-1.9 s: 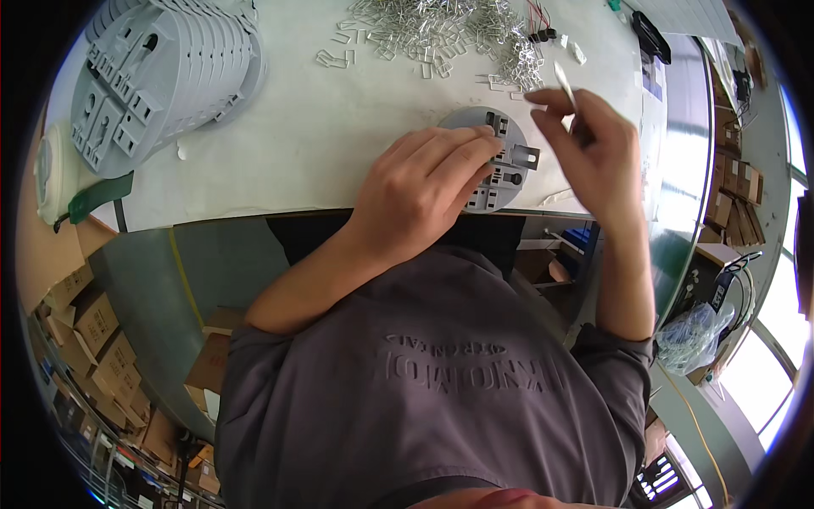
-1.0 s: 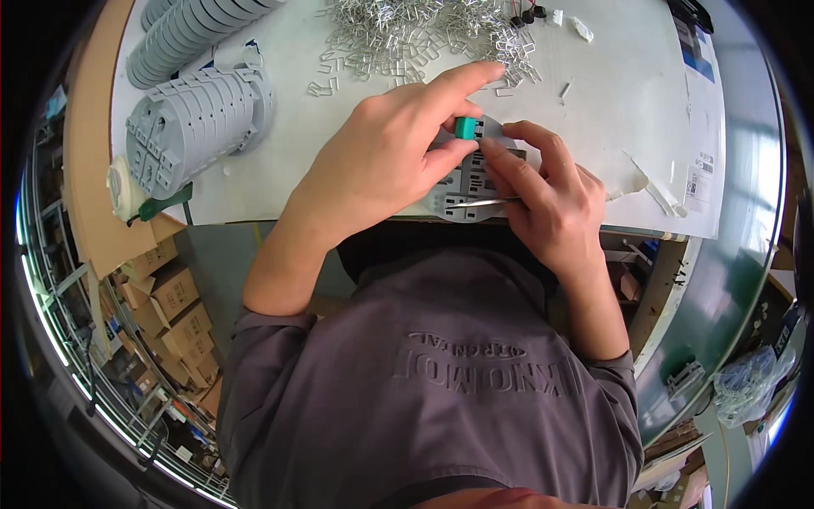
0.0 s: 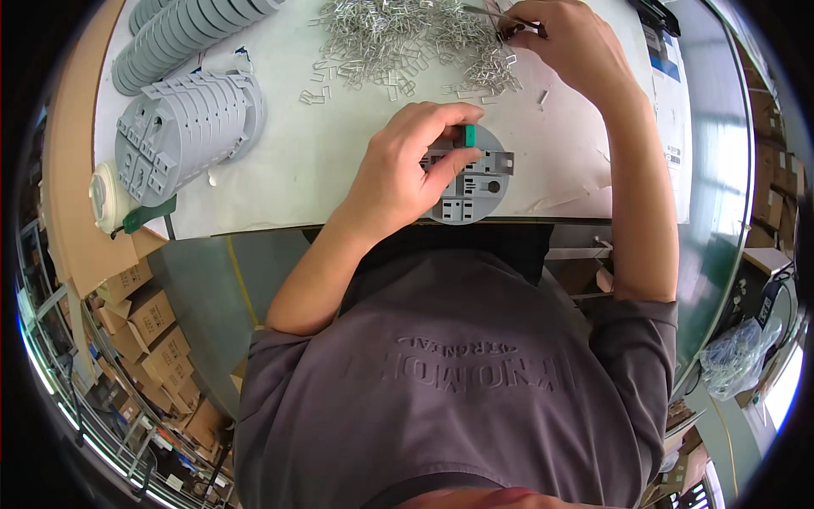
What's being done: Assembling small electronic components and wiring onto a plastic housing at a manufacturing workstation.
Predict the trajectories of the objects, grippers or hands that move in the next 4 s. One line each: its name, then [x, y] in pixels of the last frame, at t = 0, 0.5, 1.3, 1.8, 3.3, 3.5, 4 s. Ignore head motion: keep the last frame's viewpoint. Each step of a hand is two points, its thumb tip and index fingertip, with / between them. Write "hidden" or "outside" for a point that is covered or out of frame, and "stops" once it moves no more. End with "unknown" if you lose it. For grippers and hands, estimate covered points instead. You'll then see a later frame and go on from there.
round gray plastic housing: [464, 176] [464, 176] [464, 176] [464, 176] [465, 176] [457, 163] [478, 161]
small green plug: [469, 135] [470, 135] [470, 135] [470, 135] [429, 150] hidden hidden
flat-bladed metal hand tool: [506, 18] [627, 97] [588, 192] [554, 207] [605, 230] [574, 125] [478, 168]
small black component with wires: [505, 34] [563, 92] [511, 168] [509, 189] hidden hidden hidden
left hand: [471, 156]/[481, 118] [490, 131]/[501, 88] [494, 177]/[499, 168] [448, 194]/[449, 191] [488, 214]/[499, 134] [464, 225]/[459, 143] [486, 214]/[467, 104]
right hand: [520, 34]/[516, 20] [574, 100]/[562, 73] [508, 180]/[513, 159] [521, 199]/[517, 183] [583, 188]/[578, 156] [581, 168]/[570, 129] [535, 196]/[497, 166]

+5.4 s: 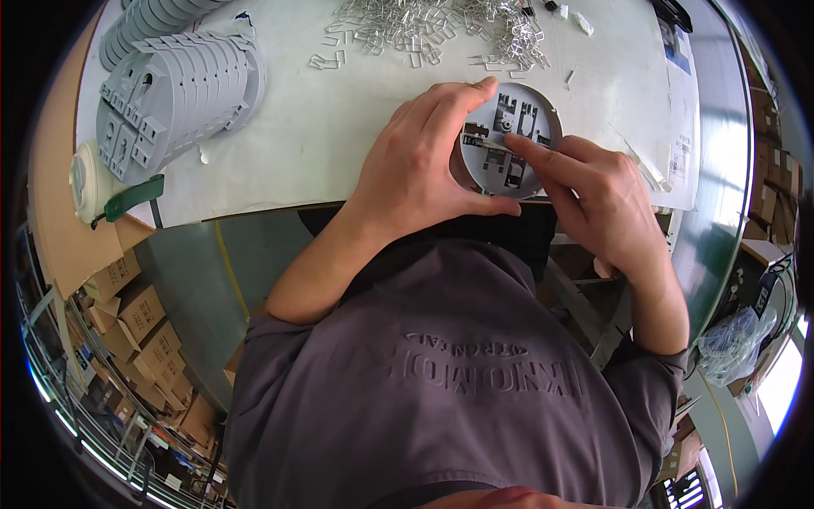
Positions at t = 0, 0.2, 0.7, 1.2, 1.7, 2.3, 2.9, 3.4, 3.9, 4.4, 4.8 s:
round gray plastic housing: [509, 140] [510, 140] [511, 139] [511, 147] [656, 114] [661, 119] stops
round gray plastic housing: [134, 118] [134, 118] [134, 118] [134, 118] [134, 118] [138, 114] [499, 136] [494, 139] stops
flat-bladed metal hand tool: [499, 146] [496, 145] [497, 145] [507, 179] [672, 144] [502, 47] [610, 67] [551, 72] [525, 75] [552, 134] [529, 138]
left hand: [509, 203]/[498, 87] [513, 203]/[500, 86] [504, 205]/[498, 89] [459, 191]/[466, 111] [390, 133]/[417, 111] [171, 147]/[119, 60] [508, 190]/[499, 83] [495, 172]/[493, 77] [469, 157]/[495, 71] [465, 158]/[495, 77] [398, 142]/[401, 81]
right hand: [555, 174]/[519, 145] [554, 170]/[516, 139] [564, 173]/[529, 140] [506, 213]/[515, 185] [650, 163]/[664, 149] [532, 68]/[528, 66] [565, 90]/[567, 93] [536, 103]/[542, 106] [517, 107]/[528, 107] [542, 136]/[534, 117] [527, 142]/[519, 103]

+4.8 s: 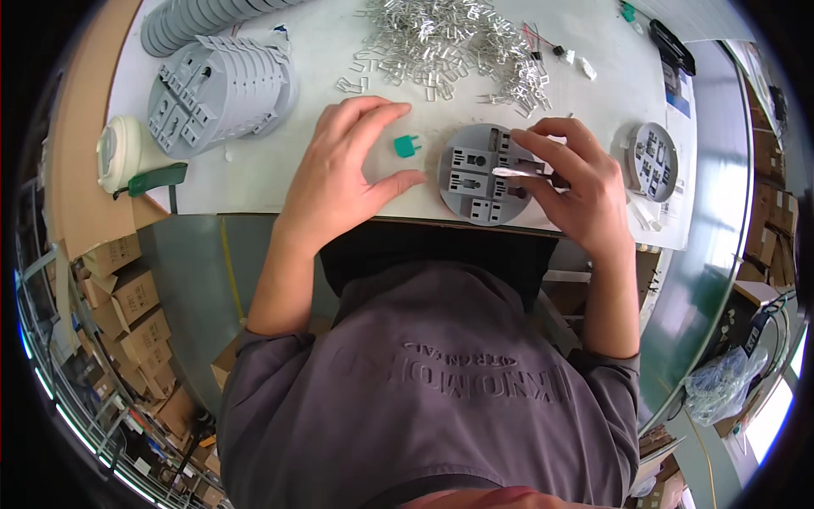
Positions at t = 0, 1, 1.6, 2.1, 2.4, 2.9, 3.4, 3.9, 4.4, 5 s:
round gray plastic housing: [488, 174] [493, 184] [493, 184] [493, 184] [493, 184] [493, 184] [492, 185] [488, 168] [501, 163] [500, 163]
small green plug: [406, 146] [491, 141] [494, 142] [498, 143] [501, 144] [501, 144] [501, 144] hidden hidden hidden
flat-bladed metal hand tool: [527, 174] [590, 63] [617, 113] [618, 196] [607, 226] [511, 197] [521, 233] [577, 156] [498, 171] [497, 170]
small black component with wires: [558, 51] [558, 51] [583, 99] [540, 168] [542, 202] [517, 192] hidden hidden hidden hidden
left hand: [408, 167]/[417, 112] [490, 159]/[505, 134] [523, 109]/[544, 57] [519, 181]/[525, 166] [489, 195]/[494, 189] [478, 200]/[479, 177] [483, 212]/[509, 147] [471, 210]/[488, 129] [494, 220]/[488, 109] [495, 221]/[491, 109]
right hand: [525, 178]/[520, 142] [581, 77]/[581, 62] [585, 121]/[586, 95] [533, 182]/[542, 157] [536, 205]/[540, 183] [538, 207]/[524, 189] [537, 221]/[530, 184] [582, 200]/[575, 154] [549, 205]/[517, 174] [550, 208]/[519, 175]

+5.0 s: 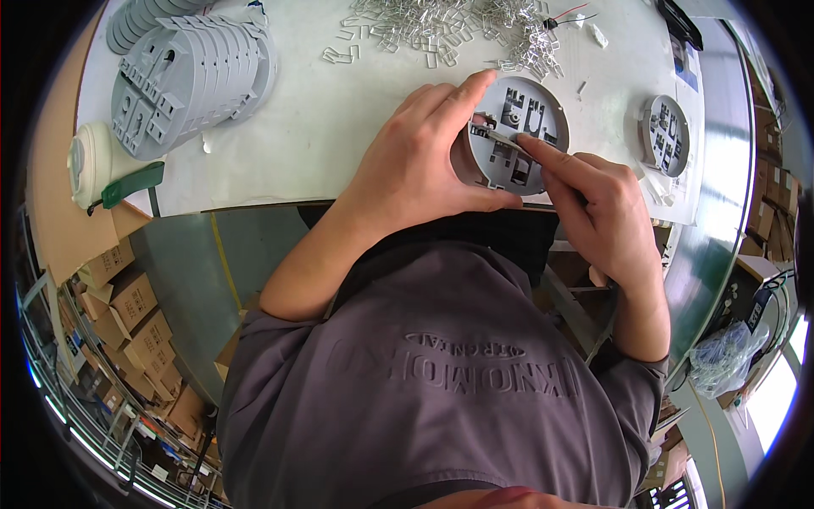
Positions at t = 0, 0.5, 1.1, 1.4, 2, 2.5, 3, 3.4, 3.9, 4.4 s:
round gray plastic housing: [516, 135] [515, 136] [513, 138] [514, 138] [515, 137] [516, 138] [513, 138] [513, 134] [512, 127] [683, 126]
flat-bladed metal hand tool: [506, 141] [505, 142] [504, 138] [494, 138] [503, 139] [495, 137] [501, 133] [522, 144] [532, 169] [695, 159]
left hand: [505, 197]/[498, 75] [506, 199]/[503, 76] [509, 196]/[499, 76] [504, 198]/[505, 79] [503, 197]/[504, 78] [505, 196]/[503, 79] [499, 193]/[506, 79] [494, 196]/[497, 76] [447, 150]/[456, 100] [425, 116]/[448, 90]
right hand: [564, 182]/[530, 147] [566, 178]/[528, 140] [567, 167]/[530, 138] [560, 168]/[522, 137] [564, 168]/[525, 139] [566, 164]/[524, 134] [575, 164]/[542, 136] [564, 180]/[546, 150] [506, 195]/[528, 184] [676, 169]/[688, 144]

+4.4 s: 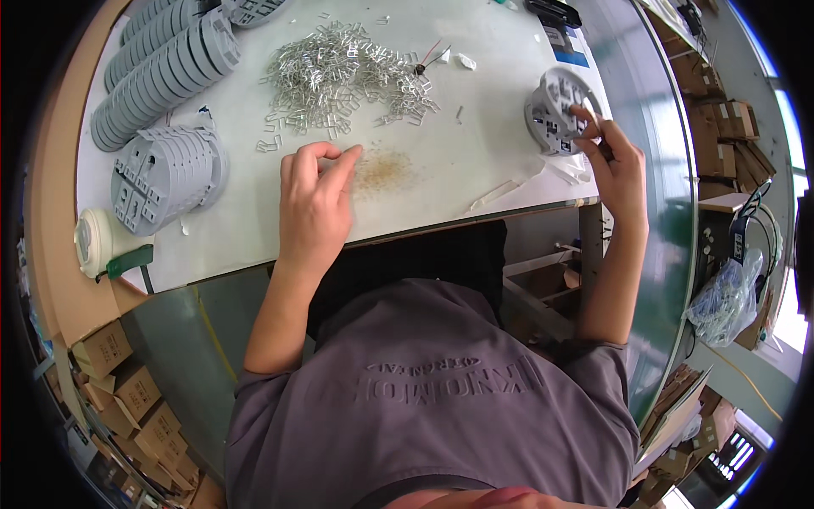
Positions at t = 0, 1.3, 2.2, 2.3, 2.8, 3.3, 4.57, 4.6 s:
round gray plastic housing: [140, 187] [418, 179] [415, 184] stops
small green plug: hidden hidden hidden hidden [348, 148] [408, 151] [401, 146] [401, 146]
flat-bladed metal hand tool: [595, 130] [456, 95] [458, 128] [440, 162] [436, 199] [443, 209] [465, 58] [464, 60]
small black component with wires: [420, 69] [420, 69] [420, 69] [420, 69] [420, 69] [420, 69] [431, 86] [428, 91]
left hand: [345, 177]/[356, 151] [430, 221]/[404, 123] [411, 224]/[404, 127] [399, 220]/[392, 130] [361, 171]/[355, 135] [403, 165]/[405, 149] [385, 114]/[368, 68] [387, 114]/[371, 69]
right hand: [581, 147]/[584, 120] [445, 139]/[445, 125] [447, 156]/[438, 134] [447, 169]/[433, 146] [448, 195]/[432, 165] [448, 188]/[437, 163] [432, 97]/[425, 81] [430, 101]/[423, 84]

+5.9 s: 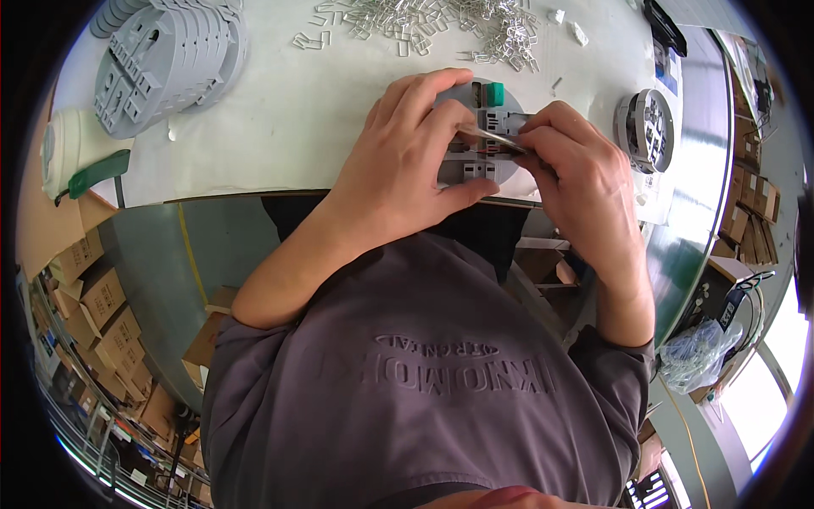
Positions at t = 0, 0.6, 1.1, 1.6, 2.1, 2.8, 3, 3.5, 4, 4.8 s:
round gray plastic housing: [478, 137] [486, 142] [471, 129] [488, 131] [489, 132] [490, 133] [489, 134] [488, 133] [503, 138] [651, 128]
small green plug: [493, 94] [493, 94] hidden hidden hidden hidden hidden hidden [450, 139] [400, 103]
flat-bladed metal hand tool: [501, 141] [501, 176] [599, 121] [481, 139] [474, 138] [460, 126] [458, 126] [517, 148] [536, 191] [677, 155]
left hand: [477, 170]/[467, 139] [463, 174]/[488, 108] [446, 176]/[481, 89] [481, 189]/[486, 67] unknown
right hand: [536, 163]/[525, 143] [525, 182]/[515, 152] [575, 154]/[576, 109] [539, 185]/[503, 144] [529, 183]/[492, 146] [546, 168]/[487, 127] [540, 167]/[480, 129] [516, 196]/[507, 154] [499, 201]/[532, 199] [633, 164]/[667, 119]

